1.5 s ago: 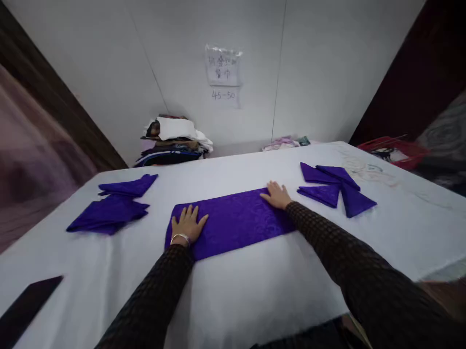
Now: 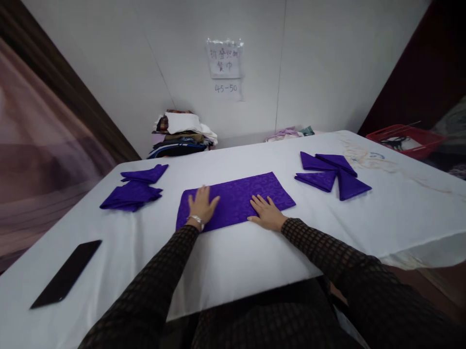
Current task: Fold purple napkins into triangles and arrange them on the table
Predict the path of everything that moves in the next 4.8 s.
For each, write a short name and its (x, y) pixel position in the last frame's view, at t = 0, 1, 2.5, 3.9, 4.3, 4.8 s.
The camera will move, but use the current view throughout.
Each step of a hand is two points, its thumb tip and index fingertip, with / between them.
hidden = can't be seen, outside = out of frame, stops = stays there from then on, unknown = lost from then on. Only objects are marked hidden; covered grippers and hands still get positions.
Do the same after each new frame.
purple cloth napkin: (234, 201) (241, 202) (249, 211) (261, 205) stops
left hand: (217, 197)/(209, 187) (181, 240)/(190, 228) (207, 208)/(221, 220) (235, 202)/(235, 199) (234, 202)/(234, 198) (239, 195)/(235, 192)

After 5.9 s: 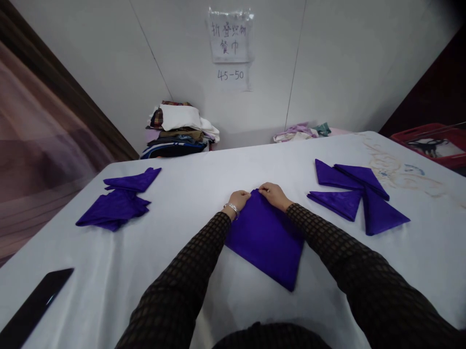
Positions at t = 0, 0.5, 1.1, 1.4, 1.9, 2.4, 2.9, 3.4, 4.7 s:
left hand: (250, 196)/(251, 198) (252, 192)/(253, 198) (257, 195)/(254, 197) (255, 193)/(252, 197) (254, 194)/(251, 192) (264, 219)/(260, 203) (263, 218)/(260, 202) (299, 297)/(299, 257) (279, 277)/(271, 245)
right hand: (260, 191)/(258, 193) (261, 189)/(261, 192) (261, 190)/(260, 192) (259, 191)/(256, 189) (261, 195)/(260, 189) (259, 199)/(259, 192) (279, 228)/(281, 209) (280, 227)/(282, 209) (269, 293)/(267, 259)

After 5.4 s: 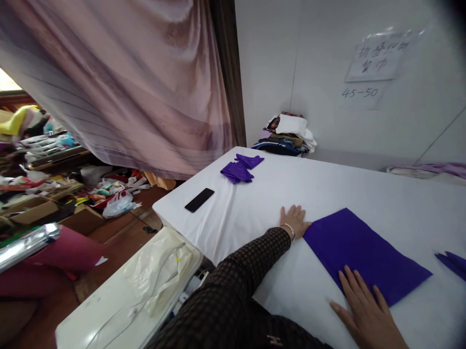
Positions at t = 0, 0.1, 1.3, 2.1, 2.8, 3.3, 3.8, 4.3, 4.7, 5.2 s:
purple cloth napkin: (360, 256) (360, 256) (350, 248) (337, 243) (337, 243) (337, 243) (334, 248) stops
left hand: (309, 221)/(305, 211) (311, 219)/(305, 208) (320, 226)/(313, 220) (363, 327)/(368, 290) (364, 324)/(368, 286) (330, 271)/(328, 248) (313, 214)/(309, 209) (313, 211)/(312, 213) stops
right hand: (332, 306)/(338, 273) (331, 305)/(337, 272) (331, 300)/(334, 267) (359, 259)/(363, 241) (351, 243)/(359, 226) (353, 255)/(359, 238) (353, 255)/(360, 238) stops

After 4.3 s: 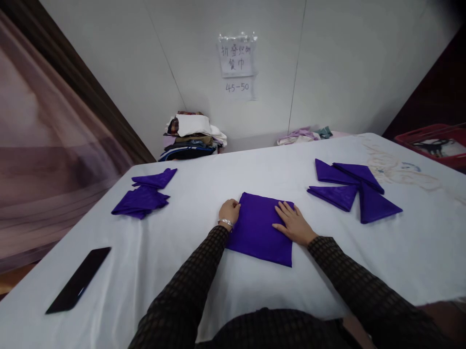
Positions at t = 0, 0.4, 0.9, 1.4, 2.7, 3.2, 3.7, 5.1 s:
left hand: (239, 205)/(239, 207) (239, 205)/(240, 206) (240, 204)/(240, 206) (241, 204)/(241, 205) (248, 280)/(245, 264) (207, 267)/(211, 256) (123, 266)/(128, 263) (261, 264)/(257, 237)
right hand: (274, 225)/(274, 207) (274, 225)/(274, 208) (275, 224)/(276, 207) (257, 225)/(256, 209) (246, 230)/(244, 215) (239, 229)/(235, 210) (249, 218)/(237, 204) (240, 211)/(243, 199)

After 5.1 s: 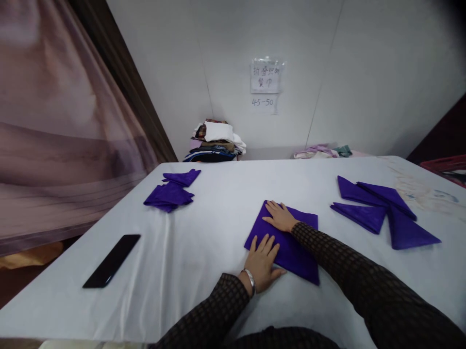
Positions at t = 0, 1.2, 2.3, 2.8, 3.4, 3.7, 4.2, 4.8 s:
purple cloth napkin: (284, 239) (284, 239) (284, 239) (286, 234) (293, 247) stops
left hand: (285, 272)/(280, 245) (300, 282)/(298, 253) (257, 255)/(274, 241) (254, 248)/(263, 243) (280, 239)/(275, 223) (277, 234)/(269, 217) unknown
right hand: (262, 217)/(264, 205) (292, 230)/(290, 215) (321, 266)/(309, 244) (320, 276)/(302, 265) (299, 279)/(292, 253) (296, 277)/(291, 248) (292, 225)/(294, 211) (284, 255)/(283, 232)

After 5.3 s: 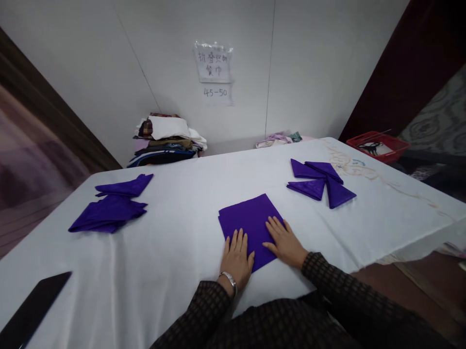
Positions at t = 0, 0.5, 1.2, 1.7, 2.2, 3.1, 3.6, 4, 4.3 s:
left hand: (251, 252)/(247, 234) (227, 228)/(220, 219) (220, 214)/(220, 215) (234, 217)/(232, 210) (245, 227)/(237, 214) (246, 226)/(240, 215) (268, 277)/(255, 244) (269, 276)/(255, 245) (257, 272)/(258, 248)
right hand: (264, 244)/(264, 224) (279, 211)/(278, 203) (267, 200)/(269, 201) (266, 200)/(269, 201) (242, 225)/(239, 209) (253, 269)/(247, 237) (261, 268)/(257, 239) (285, 250)/(278, 227) (283, 258)/(272, 244)

